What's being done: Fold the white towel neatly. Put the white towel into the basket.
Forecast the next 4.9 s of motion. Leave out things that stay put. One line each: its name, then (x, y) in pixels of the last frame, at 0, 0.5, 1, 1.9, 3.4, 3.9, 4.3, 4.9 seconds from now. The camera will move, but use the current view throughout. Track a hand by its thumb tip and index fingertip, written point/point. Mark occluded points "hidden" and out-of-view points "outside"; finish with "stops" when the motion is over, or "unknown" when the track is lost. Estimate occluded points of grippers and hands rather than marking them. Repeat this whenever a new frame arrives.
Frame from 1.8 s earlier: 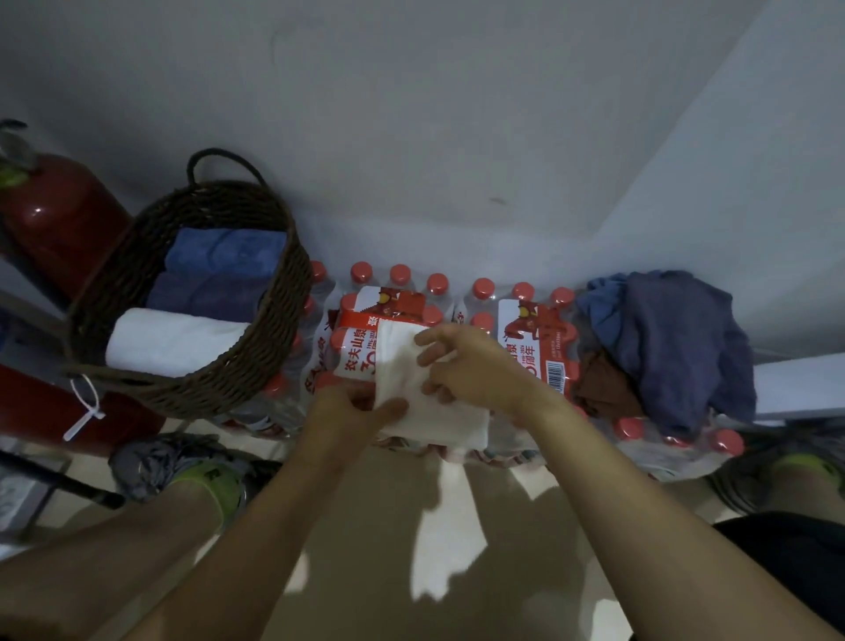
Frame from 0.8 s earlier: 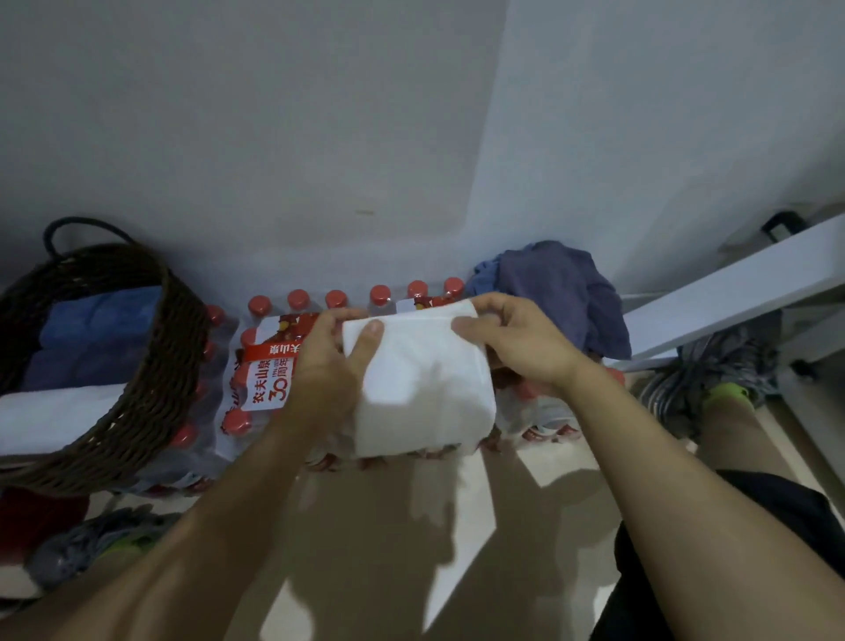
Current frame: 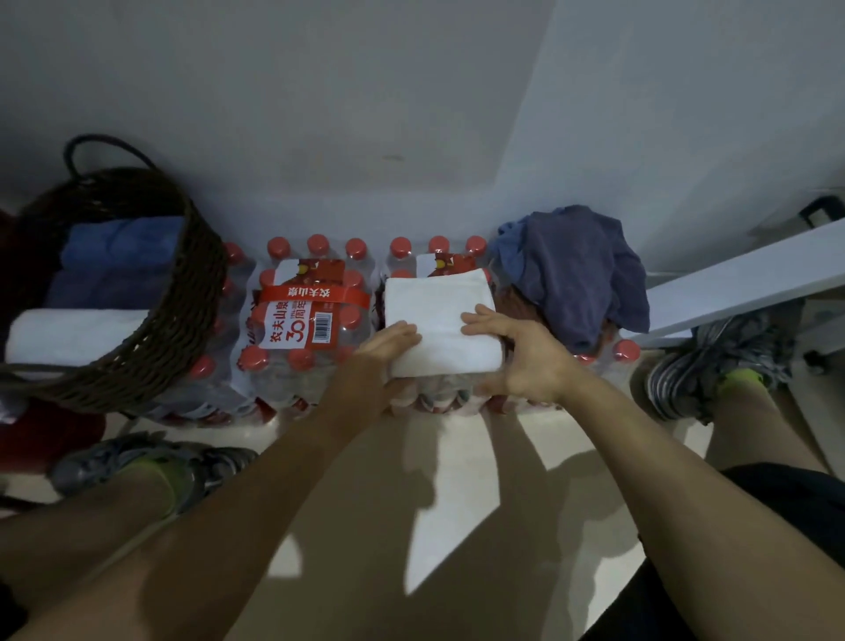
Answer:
white towel: (441, 325) (434, 330) (436, 334) (443, 318) (101, 272) (65, 318) (69, 330) (74, 337)
left hand: (416, 379)/(416, 332) (397, 322)/(389, 313) (392, 306)/(382, 317) (412, 283)/(404, 307) (41, 207)/(56, 230) outside (19, 312)/(22, 285) (42, 336)/(45, 299)
right hand: (469, 394)/(461, 331) (479, 340)/(475, 325) (473, 301)/(482, 315) (482, 291)/(486, 312) (69, 242)/(133, 279) (57, 305)/(99, 299) (56, 324)/(100, 295) (93, 365)/(64, 306)

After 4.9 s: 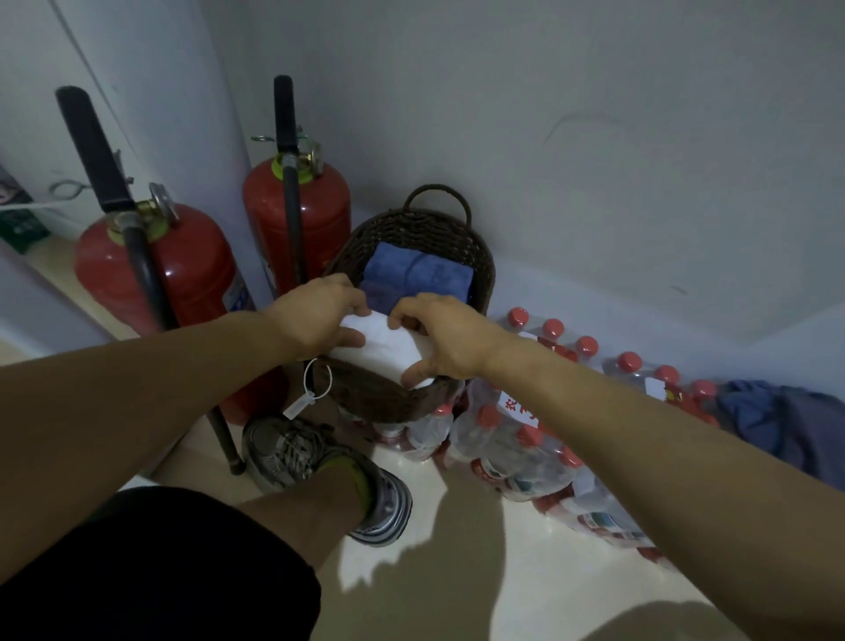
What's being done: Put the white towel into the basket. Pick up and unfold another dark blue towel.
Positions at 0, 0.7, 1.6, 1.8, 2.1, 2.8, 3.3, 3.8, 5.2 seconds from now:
white towel: (384, 348) (491, 397) stops
dark blue towel: (805, 431) (805, 431) outside outside (811, 433) (752, 420) (714, 416) (662, 397) (665, 398)
left hand: (364, 338)/(367, 304) (662, 384)/(648, 387) outside outside outside outside/(829, 303) outside/(825, 342) (802, 227)/(825, 275) (770, 308)/(757, 238)
right hand: (402, 383)/(391, 321) (706, 471)/(714, 485) outside outside outside outside outside outside (775, 420)/(779, 427)

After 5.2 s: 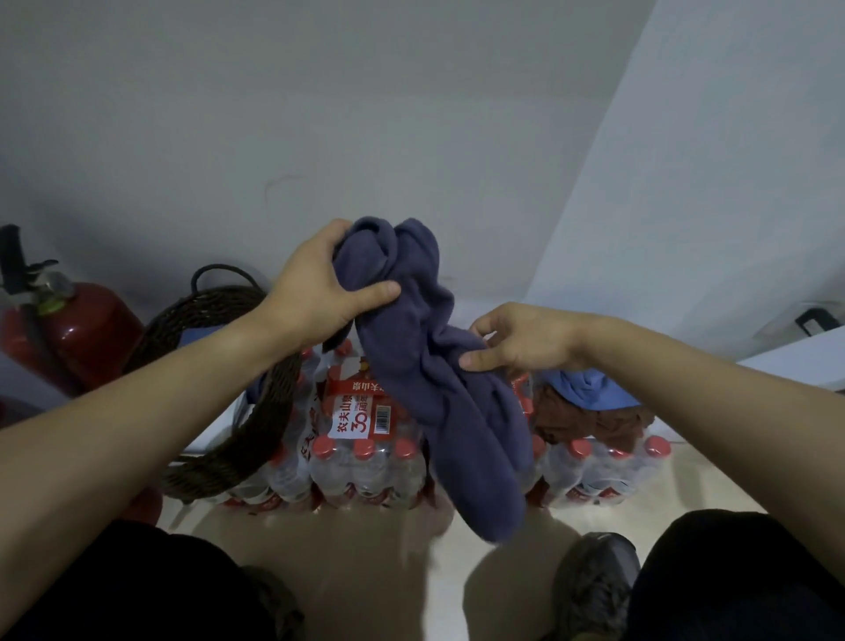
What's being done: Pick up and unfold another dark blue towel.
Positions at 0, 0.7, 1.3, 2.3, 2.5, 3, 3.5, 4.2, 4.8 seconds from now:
dark blue towel: (436, 370) (454, 340) (416, 320) (458, 394) (454, 424) (467, 455) (449, 445) (429, 425) (423, 414)
left hand: (399, 285)/(375, 239) (451, 307)/(436, 307) (445, 249)/(422, 245) (473, 325)/(496, 328) (469, 372)/(479, 372) (427, 441)/(423, 448) (372, 369)/(377, 370) (371, 363)/(372, 347) (353, 325)/(341, 342)
right hand: (455, 362)/(466, 365) (466, 258)/(479, 253) (468, 235)/(473, 250) (499, 386)/(465, 352) (534, 428)/(505, 414) (613, 441)/(582, 436) (526, 398)/(521, 416) (524, 379)/(518, 378) (506, 342)/(517, 355)

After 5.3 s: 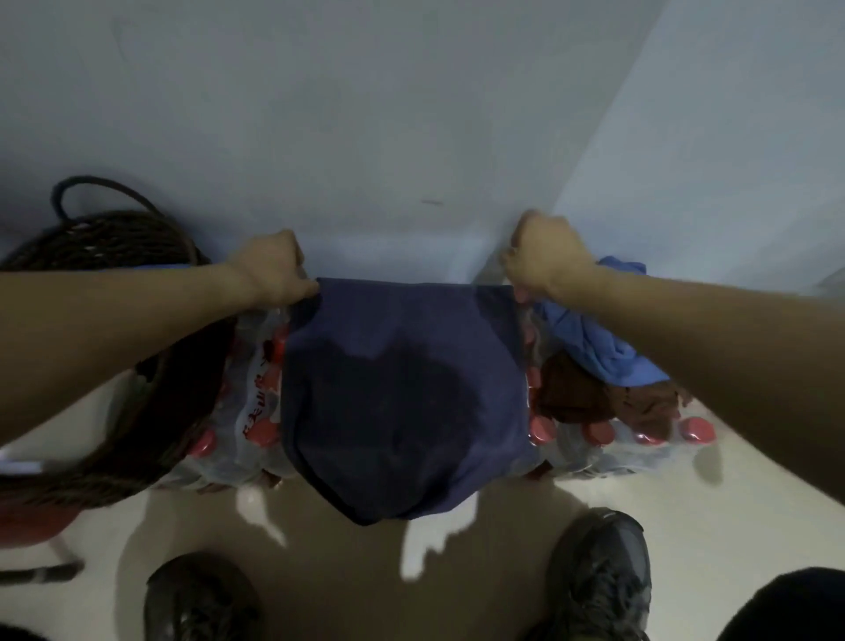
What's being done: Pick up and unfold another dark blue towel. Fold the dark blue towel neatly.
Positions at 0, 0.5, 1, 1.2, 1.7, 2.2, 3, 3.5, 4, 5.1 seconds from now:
dark blue towel: (407, 390) (400, 409) (406, 402) (407, 408) (406, 419) (415, 407) (412, 418) (435, 482) (436, 486) (414, 418)
left hand: (318, 285)/(291, 262) (282, 420)/(272, 444) (319, 470)/(314, 495) (290, 454)/(301, 480) (251, 383)/(262, 414) (315, 429)/(298, 418) (364, 505)/(346, 535) (386, 416)/(385, 446) (346, 343)/(334, 328) (378, 205)/(355, 229)
right hand: (512, 255)/(526, 259) (498, 397)/(503, 404) (470, 474)/(487, 488) (507, 475)/(511, 502) (565, 420)/(583, 448) (474, 429)/(472, 416) (420, 448)/(411, 448) (399, 477)/(387, 448) (329, 364)/(361, 354) (395, 186)/(335, 267)

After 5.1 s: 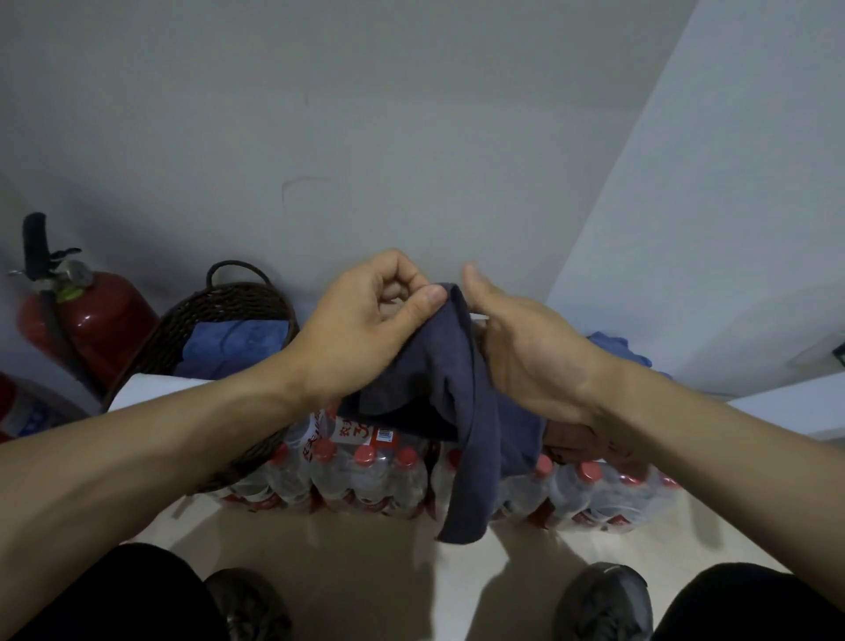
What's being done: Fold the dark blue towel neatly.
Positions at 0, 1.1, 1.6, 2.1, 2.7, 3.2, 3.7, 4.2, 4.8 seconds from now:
dark blue towel: (449, 397) (451, 402) (462, 437) (447, 422) (445, 420) (442, 423) (442, 419) stops
left hand: (440, 291)/(426, 301) (326, 279)/(319, 317) (349, 354)/(347, 375) (341, 343)/(333, 366) (367, 353)/(366, 351) (366, 350)/(367, 332) (353, 344)/(355, 346) (356, 333)/(365, 341) (378, 324)/(376, 328)
right hand: (448, 284)/(411, 319) (568, 386)/(540, 383) (579, 428)/(547, 423) (528, 343)/(533, 363) (514, 335)/(520, 358) (505, 350)/(511, 350) (503, 355)/(513, 353) (517, 349)/(528, 361) (381, 327)/(384, 328)

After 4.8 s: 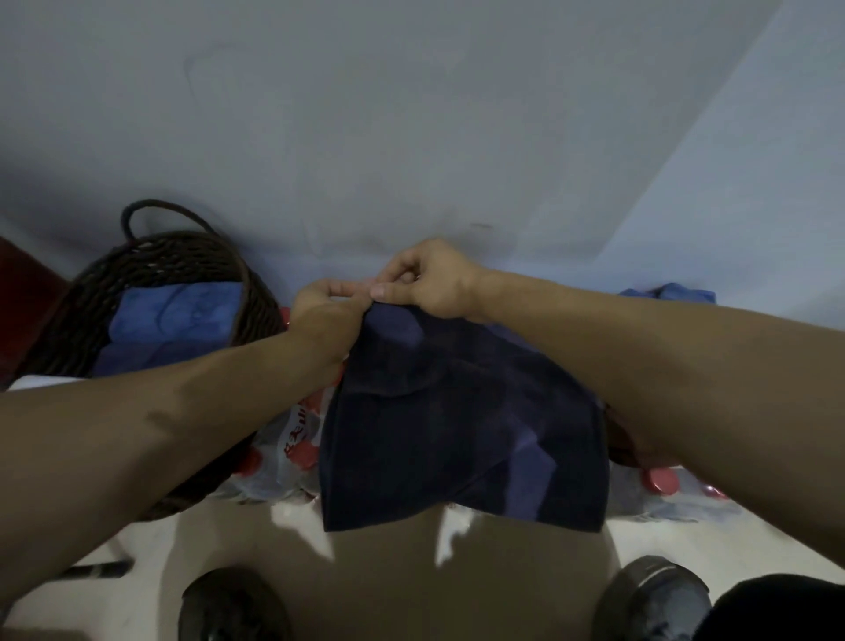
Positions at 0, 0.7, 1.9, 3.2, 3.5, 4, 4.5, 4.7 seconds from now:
dark blue towel: (459, 420) (449, 423) (448, 419) (456, 418) (455, 420) (468, 427) (470, 439) (467, 434)
left hand: (368, 287)/(365, 293) (376, 430)/(355, 444) (378, 368)/(369, 369) (391, 368)/(390, 319) (467, 310)/(462, 288) (537, 286)/(533, 291) (540, 299)/(533, 303) (543, 300)/(533, 304)
right hand: (372, 293)/(377, 294) (387, 253)/(389, 254) (456, 289)/(458, 286) (565, 331)/(566, 321) (554, 312)/(557, 324) (530, 374)/(540, 370) (576, 540)/(587, 534) (566, 561)/(565, 538)

